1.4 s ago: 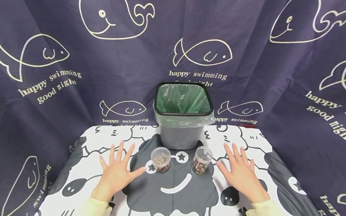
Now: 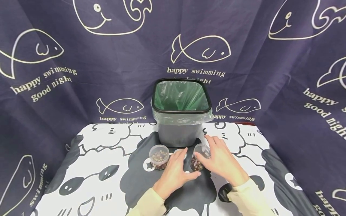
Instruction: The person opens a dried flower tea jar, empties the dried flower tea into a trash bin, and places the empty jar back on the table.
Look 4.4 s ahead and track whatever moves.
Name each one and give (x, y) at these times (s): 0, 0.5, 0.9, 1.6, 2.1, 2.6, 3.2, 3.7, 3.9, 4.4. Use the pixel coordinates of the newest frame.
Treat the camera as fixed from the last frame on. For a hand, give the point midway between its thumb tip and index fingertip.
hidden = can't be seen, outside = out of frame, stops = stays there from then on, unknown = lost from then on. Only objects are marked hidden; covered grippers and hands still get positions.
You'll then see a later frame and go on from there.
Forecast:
clear plastic jar of dried flower tea: (198, 159) (198, 159) (198, 158) (195, 149) (187, 146) (178, 145) (176, 142) (177, 142) stops
clear round jar lid: (202, 151) (201, 151) (201, 151) (203, 145) (198, 143) (189, 143) (186, 140) (187, 140) stops
left hand: (197, 161) (201, 158) (204, 160) (199, 152) (188, 148) (178, 146) (175, 142) (178, 142) (180, 142) (181, 145)
right hand: (204, 145) (204, 147) (204, 151) (204, 145) (198, 146) (190, 144) (189, 140) (190, 139) stops

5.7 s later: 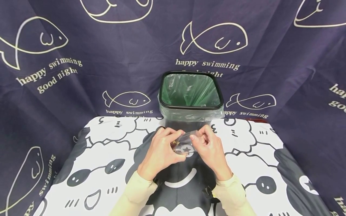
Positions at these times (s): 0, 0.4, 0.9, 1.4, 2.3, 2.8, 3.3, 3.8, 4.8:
clear plastic jar of dried flower tea: (185, 143) (184, 144) (184, 146) (182, 149) (181, 156) (182, 154) (183, 148) (185, 143) (185, 142)
clear round jar lid: (196, 139) (196, 140) (196, 141) (195, 146) (195, 155) (196, 153) (196, 145) (197, 140) (198, 139)
left hand: (188, 144) (189, 147) (191, 150) (190, 153) (190, 163) (190, 160) (190, 153) (189, 147) (189, 145)
right hand: (199, 138) (198, 139) (197, 141) (195, 146) (191, 157) (192, 153) (194, 143) (197, 139) (199, 138)

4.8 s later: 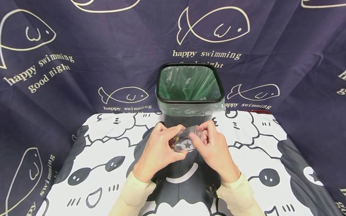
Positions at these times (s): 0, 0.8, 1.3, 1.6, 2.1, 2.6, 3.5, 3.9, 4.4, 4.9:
clear round jar lid: (198, 136) (198, 137) (197, 139) (197, 140) (197, 143) (196, 142) (197, 142) (198, 142) (197, 139) (197, 139)
right hand: (199, 134) (197, 138) (195, 140) (195, 141) (197, 144) (201, 145) (202, 146) (193, 144) (196, 134) (201, 131)

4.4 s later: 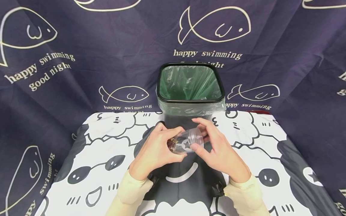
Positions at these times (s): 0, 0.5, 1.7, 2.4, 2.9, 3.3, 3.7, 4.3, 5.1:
right hand: (196, 133) (201, 131) (202, 134) (201, 136) (200, 136) (199, 136) (199, 137) (198, 139) (201, 148)

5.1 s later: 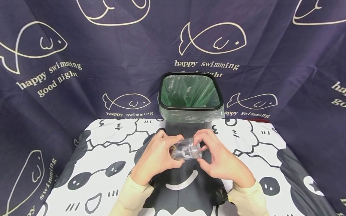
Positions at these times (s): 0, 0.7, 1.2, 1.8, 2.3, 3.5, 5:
clear plastic jar of dried flower tea: (184, 149) (185, 149) (184, 149) (184, 149) (184, 149) (182, 147) (175, 143)
clear round jar lid: (196, 148) (197, 148) (197, 147) (196, 148) (195, 147) (196, 145) (206, 159)
left hand: (184, 154) (184, 154) (185, 153) (185, 154) (185, 153) (183, 151) (178, 147)
right hand: (200, 153) (197, 149) (201, 143) (203, 150) (200, 149) (199, 146) (211, 159)

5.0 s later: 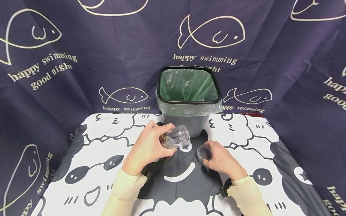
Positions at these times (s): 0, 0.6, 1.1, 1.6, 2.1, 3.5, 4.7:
clear plastic jar of dried flower tea: (175, 137) (174, 137) (174, 137) (173, 136) (169, 123) (177, 67) (178, 77)
left hand: (177, 141) (177, 141) (176, 140) (176, 140) (169, 124) (174, 66) (177, 75)
right hand: (208, 153) (211, 157) (210, 157) (210, 158) (210, 159) (219, 157) (207, 75)

